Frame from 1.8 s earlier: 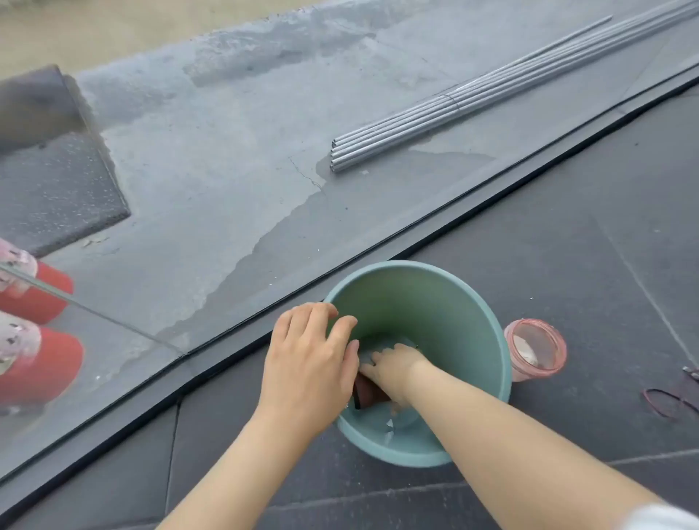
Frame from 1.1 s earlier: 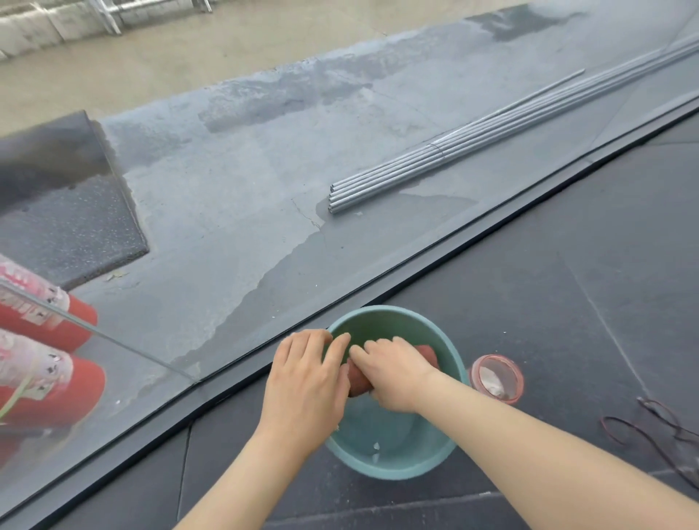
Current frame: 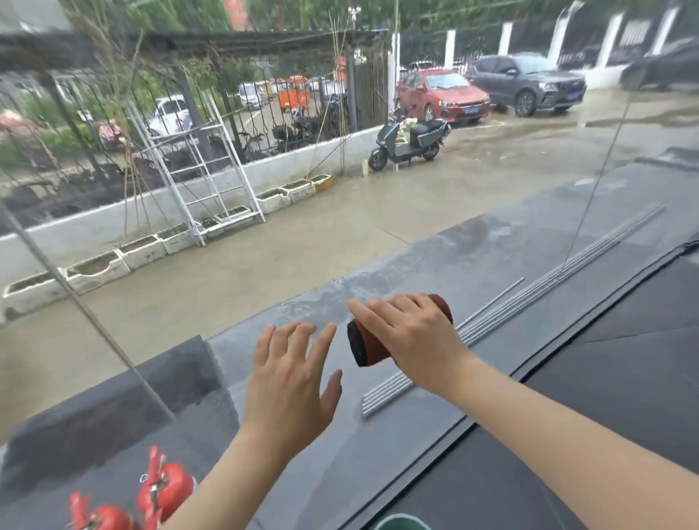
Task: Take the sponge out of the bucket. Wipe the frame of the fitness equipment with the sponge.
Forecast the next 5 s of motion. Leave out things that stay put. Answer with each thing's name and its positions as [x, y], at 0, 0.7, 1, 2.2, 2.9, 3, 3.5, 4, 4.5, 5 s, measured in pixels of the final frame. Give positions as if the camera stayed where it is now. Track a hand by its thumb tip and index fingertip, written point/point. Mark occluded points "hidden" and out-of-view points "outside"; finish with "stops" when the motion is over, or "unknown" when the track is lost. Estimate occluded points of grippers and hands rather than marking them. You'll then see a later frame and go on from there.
reddish-brown and black sponge: [398, 330] [57, 282] hidden hidden hidden hidden hidden hidden hidden hidden
left hand: [334, 371]/[322, 329] outside unknown
right hand: [391, 319]/[359, 297] [21, 284]/outside unknown

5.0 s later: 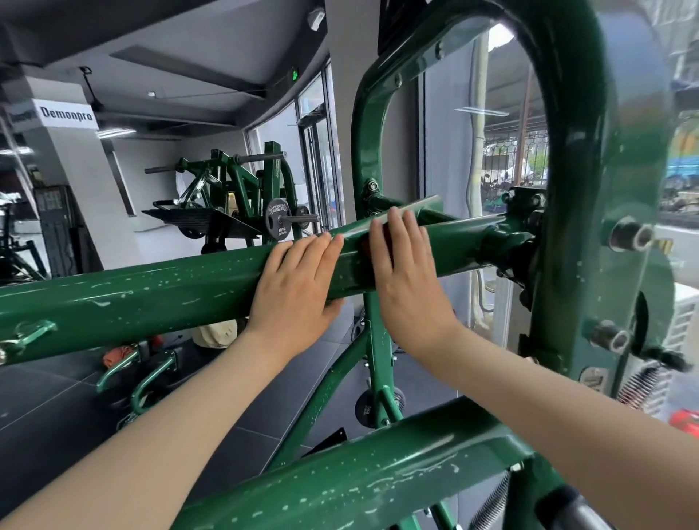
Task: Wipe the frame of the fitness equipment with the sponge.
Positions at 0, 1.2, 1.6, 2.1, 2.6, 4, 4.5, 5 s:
reddish-brown and black sponge: [389, 243] [458, 249] [425, 271] [384, 298] hidden [357, 261] [384, 255] [324, 279]
left hand: [336, 294]/[326, 232] [339, 296]/[328, 235] [337, 295]/[328, 235] [339, 297]/[329, 235] [339, 297]/[329, 236] [315, 310]/[295, 236] [312, 305]/[291, 240] [305, 308]/[289, 240]
right hand: [398, 268]/[384, 221] [456, 282]/[455, 222] [438, 298]/[425, 241] [412, 311]/[376, 275] [441, 300]/[432, 242] [368, 279]/[333, 237] [401, 277]/[378, 226] [347, 292]/[312, 251]

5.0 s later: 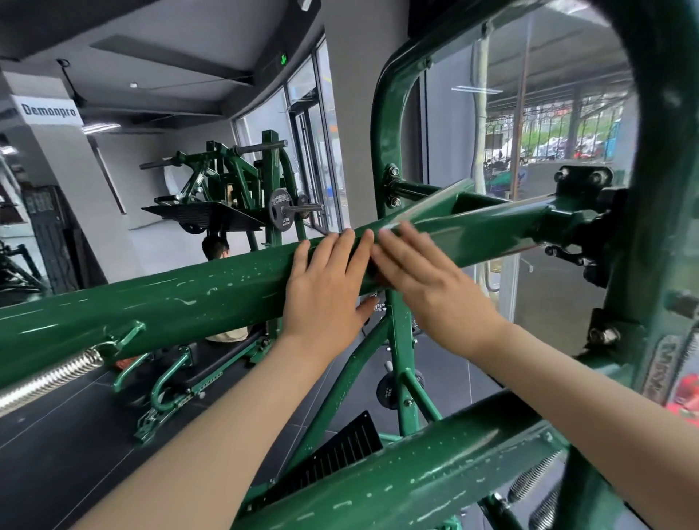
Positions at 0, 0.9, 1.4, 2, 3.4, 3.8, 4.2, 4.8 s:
reddish-brown and black sponge: [393, 266] [421, 271] [383, 271] [385, 246] [401, 271] [412, 280] [389, 277] [381, 274]
left hand: [371, 295]/[356, 229] [365, 291]/[355, 232] [323, 305]/[305, 239] [322, 302]/[305, 241] [323, 300]/[305, 242] [324, 301]/[305, 241] stops
right hand: [415, 277]/[383, 239] [435, 281]/[407, 246] [399, 276]/[371, 242] [402, 266]/[382, 227] [407, 274]/[382, 255] [406, 297]/[367, 284] [405, 273]/[365, 260] [376, 307]/[345, 281]

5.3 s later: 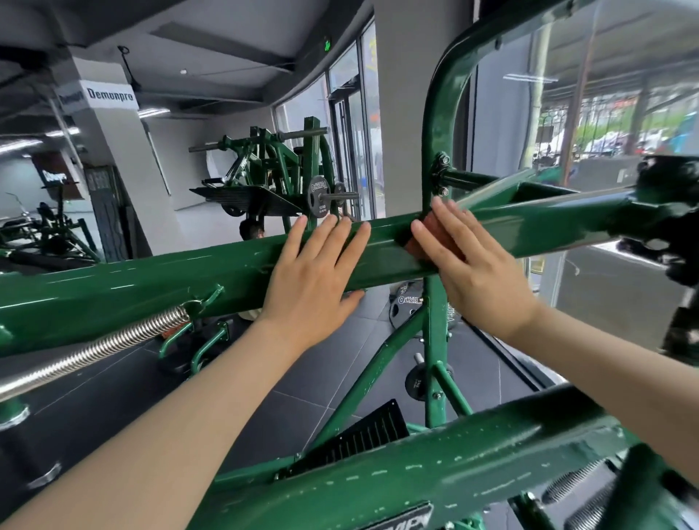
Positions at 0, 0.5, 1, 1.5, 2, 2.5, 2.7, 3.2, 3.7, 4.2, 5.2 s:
reddish-brown and black sponge: [435, 238] [428, 232] [423, 236] [417, 239] [410, 231] [408, 237] [397, 261] [362, 283] [349, 275] [371, 237] [332, 239]
left hand: [361, 286]/[356, 220] [349, 287]/[347, 225] [350, 285]/[346, 226] [351, 286]/[345, 226] [353, 285]/[347, 226] [346, 290]/[344, 229] [336, 287]/[320, 225] [326, 292]/[306, 228] [324, 292]/[297, 230] [326, 291]/[298, 229] [289, 300]/[256, 236]
right hand: [448, 255]/[421, 216] [444, 253]/[408, 215] [443, 250]/[399, 224] [433, 250]/[394, 232] [421, 241]/[401, 208] [425, 250]/[387, 224] [411, 264]/[370, 254] [379, 276]/[339, 273] [364, 274]/[324, 266] [388, 254]/[369, 216] [359, 252]/[316, 228]

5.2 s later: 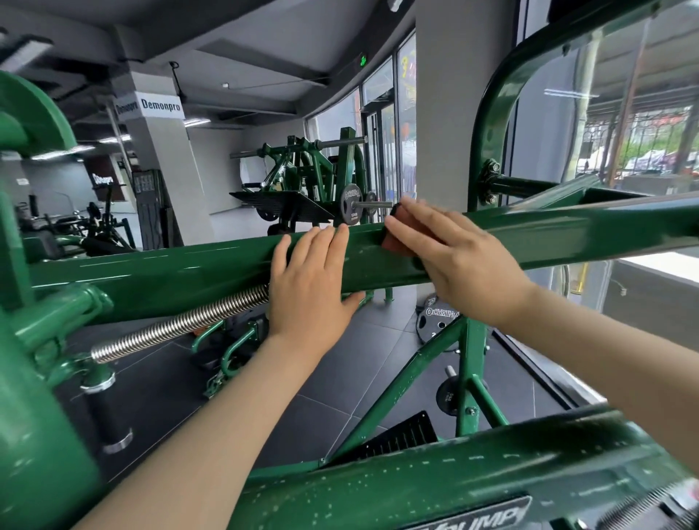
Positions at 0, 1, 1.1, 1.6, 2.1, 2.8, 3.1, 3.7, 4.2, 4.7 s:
reddish-brown and black sponge: [410, 229] [371, 237] [360, 270] [349, 250] [351, 264] [309, 253] [297, 251] [274, 194] outside outside
left hand: [358, 290]/[333, 225] [321, 293]/[302, 224] [320, 293]/[303, 225] [318, 297]/[301, 231] [306, 305]/[271, 222] [282, 341]/[236, 269] [283, 339]/[241, 269] [249, 357]/[186, 218] unknown
right hand: [435, 244]/[395, 218] [399, 245]/[355, 229] [378, 274]/[338, 270] [378, 250]/[331, 242] [389, 286]/[330, 256] [353, 270]/[292, 253] [341, 276]/[280, 247] [332, 244]/[233, 178] unknown

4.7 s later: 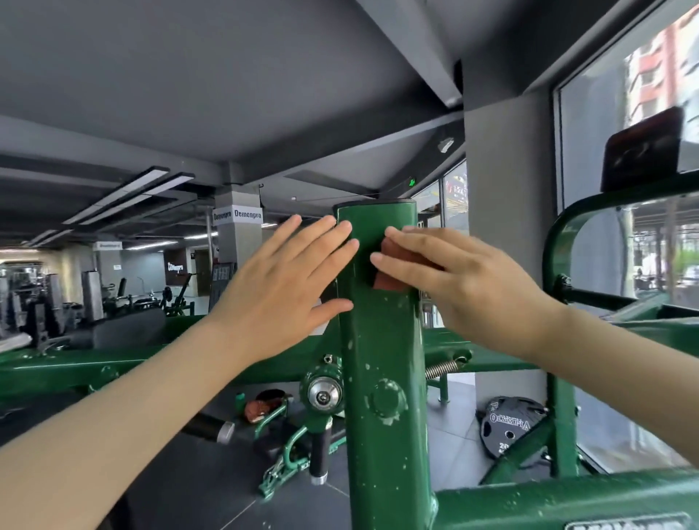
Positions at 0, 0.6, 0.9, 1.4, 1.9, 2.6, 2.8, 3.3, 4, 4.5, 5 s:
reddish-brown and black sponge: [402, 263] [369, 331] [375, 309] [409, 347] [407, 351] [404, 381] [413, 349] [382, 425] [368, 395] [397, 462] [402, 495]
left hand: [347, 295]/[344, 231] [334, 308]/[343, 237] [335, 308]/[342, 236] [336, 350]/[357, 291] [337, 349]/[358, 292] [341, 363]/[362, 320] [341, 365]/[362, 321] [338, 366]/[362, 323] [331, 364]/[362, 324] [347, 418]/[367, 357] [348, 419]/[368, 366]
right hand: [441, 269]/[385, 251] [394, 342]/[352, 325] [403, 309]/[358, 298] [443, 343]/[391, 336] [426, 367]/[392, 340] [413, 395]/[394, 357] [420, 365]/[420, 325] [393, 422]/[364, 403] [382, 397]/[356, 372] [412, 449]/[377, 438] [413, 486]/[377, 475]

